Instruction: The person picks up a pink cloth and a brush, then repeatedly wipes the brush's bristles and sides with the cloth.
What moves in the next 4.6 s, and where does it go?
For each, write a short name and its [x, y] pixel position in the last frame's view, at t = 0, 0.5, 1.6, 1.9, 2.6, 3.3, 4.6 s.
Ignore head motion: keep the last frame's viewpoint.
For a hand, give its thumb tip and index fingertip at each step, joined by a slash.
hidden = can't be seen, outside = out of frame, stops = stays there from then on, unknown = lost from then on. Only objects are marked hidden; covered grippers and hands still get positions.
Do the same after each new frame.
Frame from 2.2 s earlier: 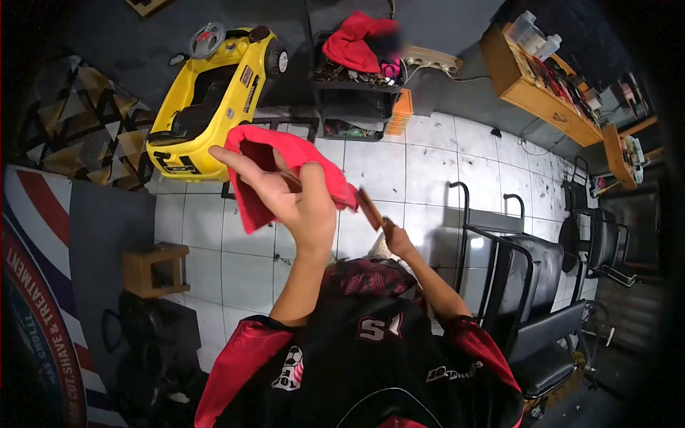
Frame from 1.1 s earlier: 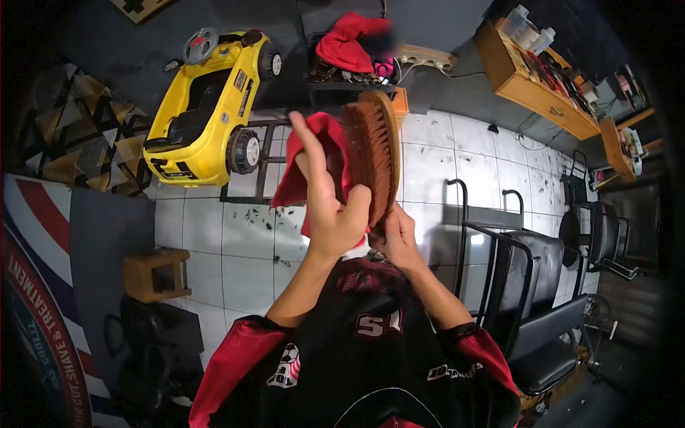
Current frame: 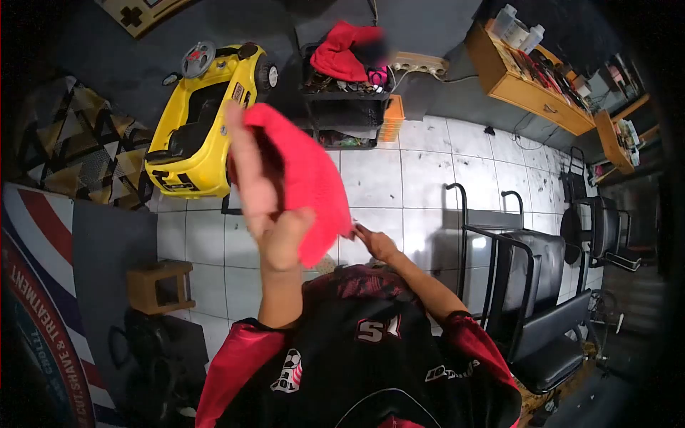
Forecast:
pink cloth: [305, 180] [326, 209] [306, 262] [321, 235] [347, 244] [344, 173] [326, 185]
wooden brush: [360, 232] [360, 161] [343, 214] [372, 216] [366, 190] [385, 199] [464, 157]
left hand: [306, 212]/[232, 114] [316, 229]/[293, 149] [295, 264]/[300, 272] [315, 250]/[330, 222] [331, 252]/[328, 235] [314, 236]/[325, 217] [273, 205]/[281, 178]
right hand: [366, 241]/[361, 230] [378, 206]/[369, 191] [368, 232]/[368, 227] [379, 231]/[387, 233] [378, 242]/[382, 237] [402, 233]/[399, 217] [410, 172]/[403, 153]

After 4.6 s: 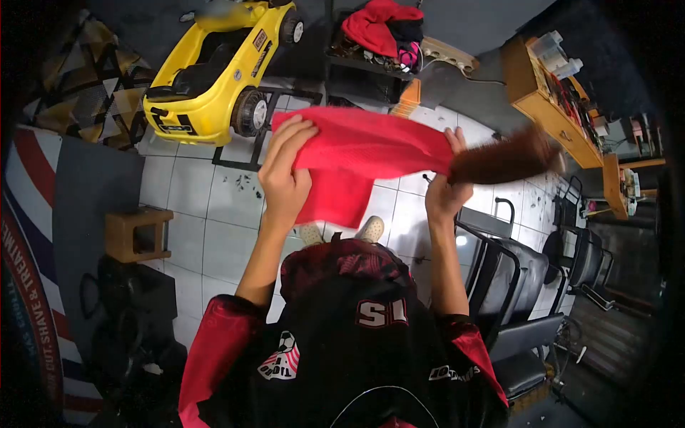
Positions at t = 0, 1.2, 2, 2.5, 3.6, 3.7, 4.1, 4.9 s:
pink cloth: [359, 152] [413, 211] [420, 164] [352, 174] [211, 184] [193, 189] [244, 209] [263, 220]
wooden brush: [501, 160] [412, 178] [378, 201] [412, 153] [349, 232] [357, 233] [292, 133] [317, 130]
left hand: [295, 162]/[312, 133] [420, 173]/[426, 186] [397, 115]/[400, 112] [344, 137]/[351, 140] [164, 150]/[176, 126] [145, 152]/[150, 133] [228, 174]/[249, 166] [255, 181]/[245, 128]
right hand: [443, 160]/[443, 139] [416, 215]/[405, 221] [382, 212]/[384, 216] [405, 186]/[390, 210] [355, 234]/[361, 229] [360, 233]/[370, 238] [310, 203]/[304, 228] [328, 218]/[322, 221]

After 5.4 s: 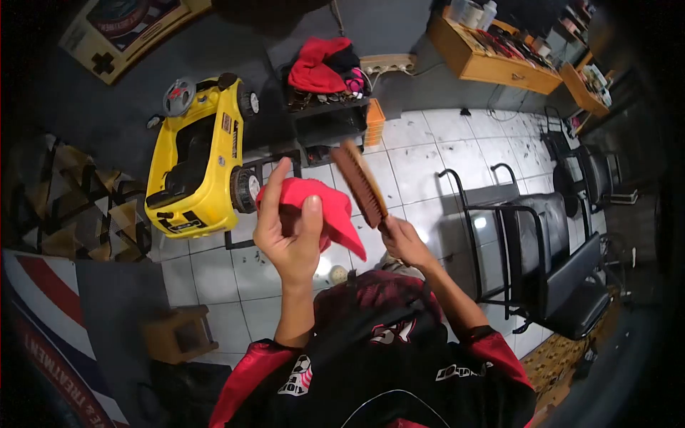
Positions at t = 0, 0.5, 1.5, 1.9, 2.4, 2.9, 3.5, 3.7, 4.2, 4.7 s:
pink cloth: [326, 212] [340, 188] [394, 220] [379, 226] [385, 251] [371, 208] [375, 224] [376, 213] [364, 225] [370, 238]
wooden brush: [363, 187] [391, 229] [405, 182] [345, 239] [379, 222] [387, 152] [385, 243] [397, 157] [387, 246] [419, 187]
left hand: [313, 198]/[280, 163] [279, 171]/[225, 149] [383, 217]/[367, 194] [380, 256]/[378, 246] [370, 272]/[361, 264] [339, 194]/[338, 186] [347, 257]/[353, 249] [330, 204]/[342, 181] [346, 267]/[353, 261] [317, 226]/[315, 219]
right hand: [387, 223]/[383, 238] [399, 238]/[404, 244] [411, 216]/[411, 217] [387, 255]/[392, 246] [419, 253]/[416, 238] [429, 174]/[425, 169] [416, 242]/[413, 241] [429, 192]/[422, 176] [417, 251]/[414, 246] [421, 226]/[416, 211]

